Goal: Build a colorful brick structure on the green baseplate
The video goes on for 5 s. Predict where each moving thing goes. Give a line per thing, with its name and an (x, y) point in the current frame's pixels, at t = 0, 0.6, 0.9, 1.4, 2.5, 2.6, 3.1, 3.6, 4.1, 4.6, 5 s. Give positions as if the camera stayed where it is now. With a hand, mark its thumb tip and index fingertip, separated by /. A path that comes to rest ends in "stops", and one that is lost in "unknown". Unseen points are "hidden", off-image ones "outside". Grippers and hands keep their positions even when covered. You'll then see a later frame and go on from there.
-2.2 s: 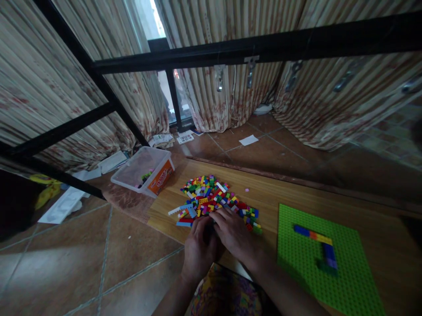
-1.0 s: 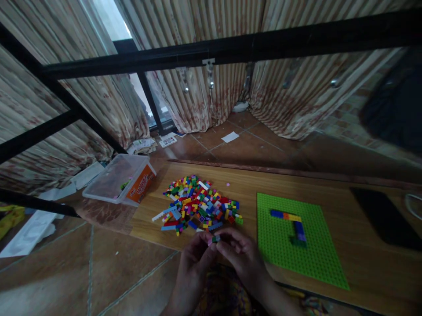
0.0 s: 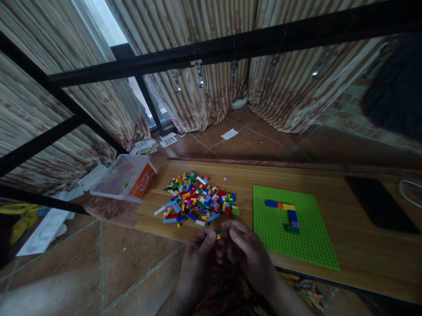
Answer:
gray brick: hidden (228, 233) (222, 228) (216, 223) (221, 211) (221, 210) (219, 210) (222, 212) (224, 206) stops
small green and yellow brick stack: (218, 233) (215, 230) (208, 225) (203, 219) hidden hidden hidden (208, 210) hidden hidden hidden
left hand: (216, 232)/(220, 240) (213, 227)/(215, 232) (207, 222)/(208, 230) (201, 216)/(204, 224) (205, 209)/(207, 216) (204, 213)/(207, 216) (205, 207)/(209, 220) (204, 208)/(208, 224) (193, 204)/(197, 218) (195, 208)/(196, 208) (192, 210)/(198, 200)
right hand: (230, 230)/(222, 228) (213, 237)/(208, 227) (208, 230)/(205, 227) (203, 222)/(201, 220) unknown

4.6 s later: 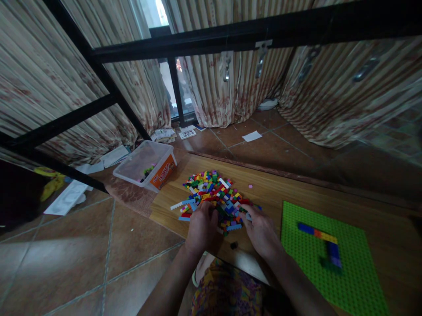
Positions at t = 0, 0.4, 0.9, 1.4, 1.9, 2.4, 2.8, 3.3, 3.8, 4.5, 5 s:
gray brick: (249, 217) (251, 217) (252, 222) (246, 221) (231, 217) (233, 212) (234, 210) (236, 217) (247, 221) (241, 213) (248, 218)
white narrow brick: hidden hidden hidden (225, 207) (225, 207) (225, 207) (225, 207) (227, 207) (229, 217) (222, 226) (218, 230)
left hand: (215, 212)/(216, 212) (212, 214)/(220, 204) (217, 213)/(225, 208) (216, 218)/(227, 214) (213, 216)/(219, 214) (213, 217)/(219, 214) (216, 218)/(222, 212) (219, 217)/(221, 210) (232, 220)/(233, 224) (229, 212)/(228, 223) (189, 214)/(188, 205)
right hand: (242, 212)/(238, 206) (244, 213)/(239, 206) (244, 217)/(239, 208) (239, 216)/(232, 214) (231, 216)/(230, 215) (229, 212)/(230, 212) (232, 209)/(232, 210) (235, 214)/(234, 214) (234, 216)/(229, 215) (232, 208)/(231, 210) (237, 211)/(234, 213)

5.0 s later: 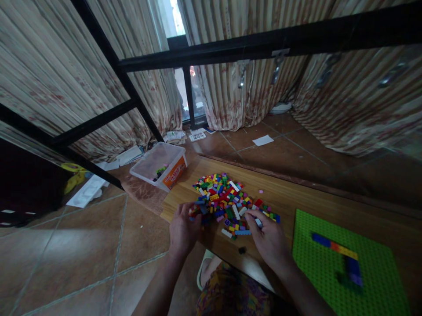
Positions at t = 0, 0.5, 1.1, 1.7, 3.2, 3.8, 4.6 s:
long light blue brick: (196, 212) (200, 203) (237, 218) (237, 218) (237, 218) (237, 218) (252, 223)
left hand: (198, 214)/(197, 206) (196, 212)/(196, 204) (219, 220)/(220, 212) (246, 216)/(243, 220) (245, 226)/(242, 229) (233, 216)/(233, 218) (240, 221)/(240, 224)

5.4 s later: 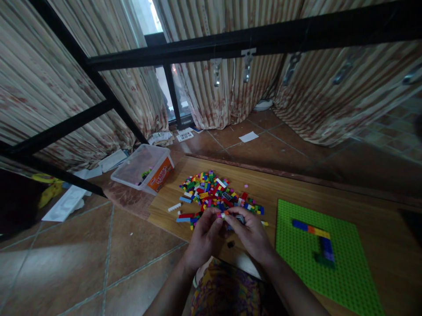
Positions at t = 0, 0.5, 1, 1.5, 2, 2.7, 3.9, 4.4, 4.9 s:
gray brick: (241, 219) (239, 221) (243, 228) (249, 236) (241, 224) (238, 230) (248, 233) (242, 238) (243, 234)
small red, purple and orange brick stack: (224, 214) (224, 218) (225, 220) (231, 229) (219, 221) (224, 223) (228, 224) stops
left hand: (224, 218)/(224, 216) (225, 219)/(224, 221) (226, 222)/(227, 221) (229, 236)/(232, 228) (218, 218)/(220, 220) (220, 221)/(221, 231) (225, 229)/(225, 217) (226, 218)/(228, 235) (224, 217)/(225, 235)

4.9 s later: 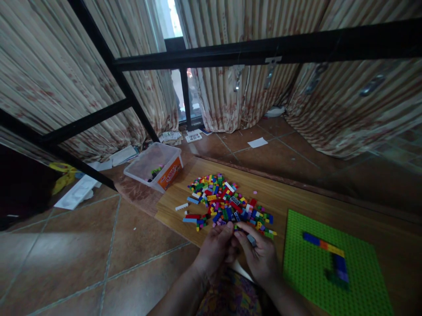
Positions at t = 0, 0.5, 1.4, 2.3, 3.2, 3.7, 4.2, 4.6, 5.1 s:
gray brick: (251, 241) (251, 235) (272, 234) (306, 286) (312, 264) (303, 256) (307, 260) stops
left hand: (234, 221)/(233, 239) (234, 222)/(233, 233) (218, 211)/(216, 205) (318, 292)/(316, 287) (312, 267)/(315, 262) (304, 260)/(306, 258) (308, 262)/(310, 262) stops
right hand: (238, 235)/(234, 226) (236, 230)/(231, 222) (273, 237)/(265, 220) (314, 298)/(304, 284) (334, 278)/(328, 263) (373, 301)/(360, 288) (362, 291)/(349, 278) (352, 283)/(338, 270) (326, 270)/(317, 262)

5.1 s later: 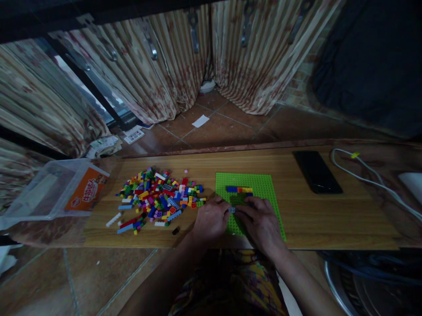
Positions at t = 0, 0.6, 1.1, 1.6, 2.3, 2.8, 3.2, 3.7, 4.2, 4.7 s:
small orange brick: hidden hidden hidden hidden hidden (246, 218) (260, 221) (259, 218) (242, 210) (240, 210)
left hand: (229, 212)/(231, 213) (228, 208)/(230, 210) (226, 208)/(229, 209) (219, 213)/(223, 209) (174, 231)/(179, 225) (211, 228)/(218, 223) (229, 216)/(235, 209) (233, 213)/(237, 210) stops
right hand: (239, 211)/(235, 208) (237, 211)/(235, 210) (236, 211)/(235, 212) (231, 214)/(229, 205) (191, 211)/(190, 211) (248, 220)/(246, 215) (265, 221)/(260, 220) (260, 221)/(257, 216) (243, 211)/(239, 210) (242, 211)/(238, 210)

